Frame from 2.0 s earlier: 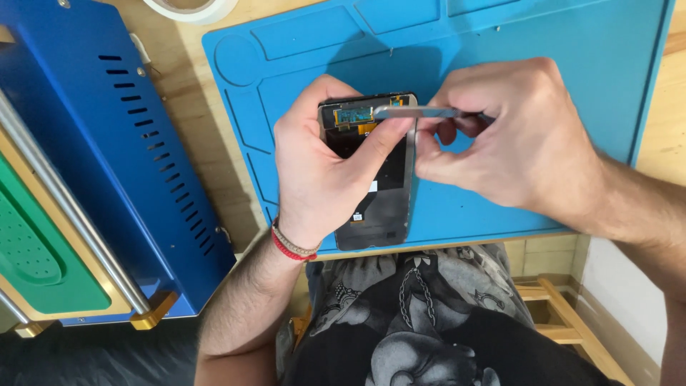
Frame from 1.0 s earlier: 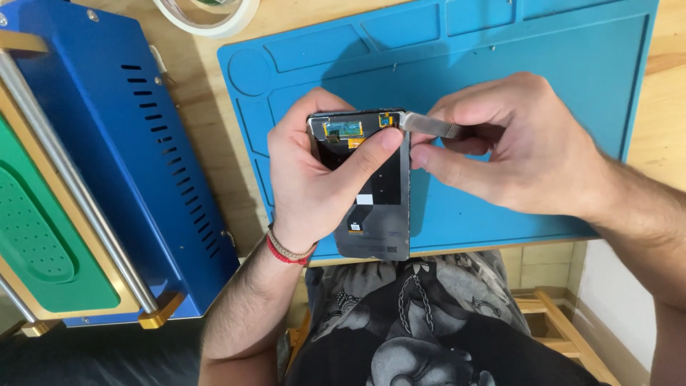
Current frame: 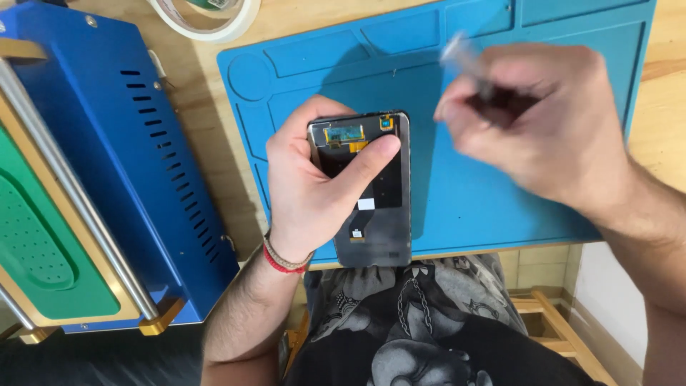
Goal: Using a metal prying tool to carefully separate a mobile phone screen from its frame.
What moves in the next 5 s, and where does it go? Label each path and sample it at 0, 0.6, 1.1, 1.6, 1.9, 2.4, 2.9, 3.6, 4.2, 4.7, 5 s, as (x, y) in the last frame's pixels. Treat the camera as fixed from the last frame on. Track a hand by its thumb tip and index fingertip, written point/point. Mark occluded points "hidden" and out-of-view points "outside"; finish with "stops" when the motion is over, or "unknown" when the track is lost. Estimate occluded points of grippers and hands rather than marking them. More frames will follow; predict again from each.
phone screen assembly: (366, 189) (366, 216) (365, 207) (367, 210) (367, 210) (363, 203) (371, 206) (370, 210) (374, 208) (369, 199) (374, 202)
metal scalpel prying tool: (482, 81) (565, 47) (528, 56) (533, 17) (522, 22) (580, 13) (528, 33) (523, 48) (522, 54) (520, 59) (515, 46)
left hand: (395, 138)/(359, 140) (398, 163)/(369, 151) (392, 143)/(365, 131) (400, 148)/(373, 140) (398, 147)/(371, 143) (393, 145)/(364, 139) (395, 141)/(366, 147) (401, 150)/(367, 157) (402, 146)/(364, 157) (382, 128)/(350, 141) (393, 136)/(358, 147)
right hand: (453, 104)/(457, 125) (567, 13)/(472, 91) (466, 117)/(463, 106) (443, 95)/(458, 72) (437, 119)/(457, 85) (467, 85)/(467, 83) (441, 117)/(455, 99) (442, 129)/(455, 107) (436, 134)/(452, 113) (431, 149)/(445, 125) (434, 121)/(454, 105)

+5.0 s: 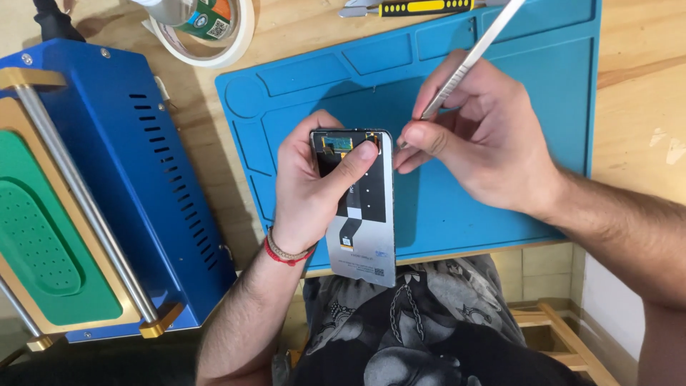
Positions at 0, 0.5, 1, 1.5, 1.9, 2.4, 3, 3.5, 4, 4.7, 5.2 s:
metal scalpel prying tool: (469, 63) (466, 73) (466, 78) (471, 75) (469, 79) (471, 80) (471, 77) (465, 86) (467, 87) (448, 90) (448, 91)
right hand: (405, 130)/(422, 116) (405, 130)/(423, 116) (401, 139)/(421, 123) (412, 125)/(429, 110) (411, 129)/(427, 112) (403, 138)/(425, 118) (401, 137)/(418, 121) (399, 148)/(418, 128) (405, 146)/(423, 125) (402, 145)/(417, 130) (401, 138)/(419, 125)

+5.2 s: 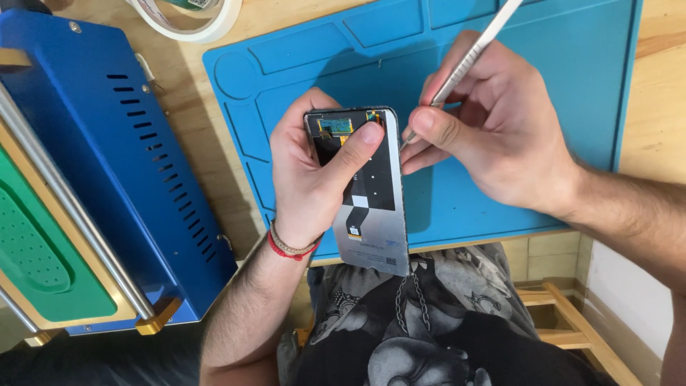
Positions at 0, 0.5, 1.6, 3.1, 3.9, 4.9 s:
phone screen assembly: (361, 189) (362, 187) (359, 187) (381, 205) (386, 206) (364, 203)
metal scalpel prying tool: (467, 61) (461, 62) (482, 47) (501, 25) (498, 27) (496, 66)
left hand: (376, 127)/(339, 141) (374, 125)/(338, 141) (361, 126)/(328, 141) (437, 198)/(409, 93) (440, 201)/(424, 140) (381, 136)/(355, 147)
right hand: (412, 117)/(432, 102) (410, 119)/(429, 107) (421, 96)/(439, 79) (436, 71)/(467, 66) (437, 64)/(464, 60) (429, 136)/(441, 109)

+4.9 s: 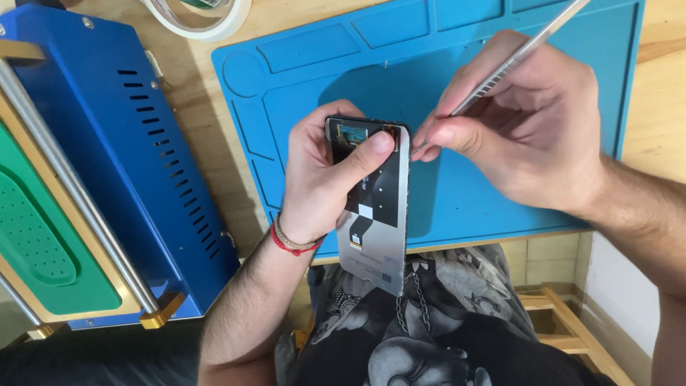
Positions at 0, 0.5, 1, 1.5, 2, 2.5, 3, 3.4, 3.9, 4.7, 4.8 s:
metal scalpel prying tool: (503, 70) (498, 67) (493, 67) (486, 72) (490, 69) (484, 74) (489, 72) (489, 75) (497, 68) (509, 74) (514, 71)
right hand: (436, 137)/(447, 110) (434, 133)/(453, 109) (430, 137)/(445, 114) (425, 146)/(437, 124) (427, 133)/(448, 109) (424, 141)/(442, 119) (427, 133)/(446, 109) (426, 136)/(448, 115) (433, 114)/(455, 94) (432, 123)/(456, 101) (435, 113)/(466, 94)

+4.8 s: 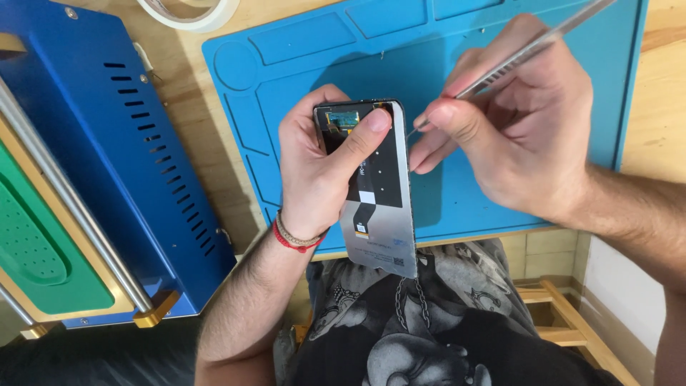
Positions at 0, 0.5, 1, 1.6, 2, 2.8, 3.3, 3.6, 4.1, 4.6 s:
metal scalpel prying tool: (514, 60) (507, 61) (502, 60) (488, 59) (486, 61) (483, 66) (464, 74) (483, 62) (478, 65) (473, 70)
right hand: (433, 105)/(464, 84) (429, 112)/(455, 90) (433, 108)/(458, 91) (429, 113)/(451, 93) (428, 114)/(450, 95) (424, 122)/(445, 103) (418, 136)/(435, 115) (432, 113)/(451, 94) (424, 118)/(446, 99) (422, 126)/(442, 105)

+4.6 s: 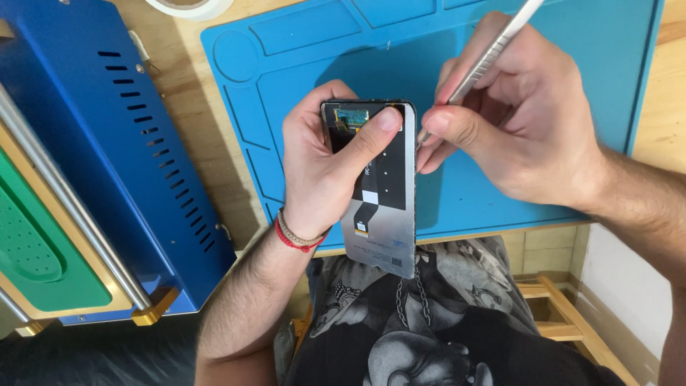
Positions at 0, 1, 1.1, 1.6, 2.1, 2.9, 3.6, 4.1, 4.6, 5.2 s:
phone screen assembly: (373, 187) (373, 185) (372, 185) (372, 187) (356, 185) (367, 177) (356, 186) (359, 179) (360, 123) (368, 160)
metal scalpel prying tool: (486, 61) (487, 55) (486, 55) (482, 61) (491, 26) (443, 117) (490, 85) (505, 61) (506, 29) (516, 51)
left hand: (392, 115)/(353, 136) (389, 113)/(353, 134) (389, 114)/(352, 132) (391, 116)/(352, 137) (363, 117)/(333, 131) (380, 110)/(339, 135) (357, 109)/(337, 127) (339, 106)/(327, 116) (377, 128)/(358, 93) (385, 125)/(376, 101)
right hand: (431, 120)/(451, 99) (431, 116)/(452, 90) (431, 116)/(452, 94) (430, 123)/(448, 102) (447, 84)/(433, 52) (406, 127)/(431, 135) (419, 115)/(455, 111) outside/(460, 79) (472, 62)/(465, 53) (444, 106)/(454, 88)

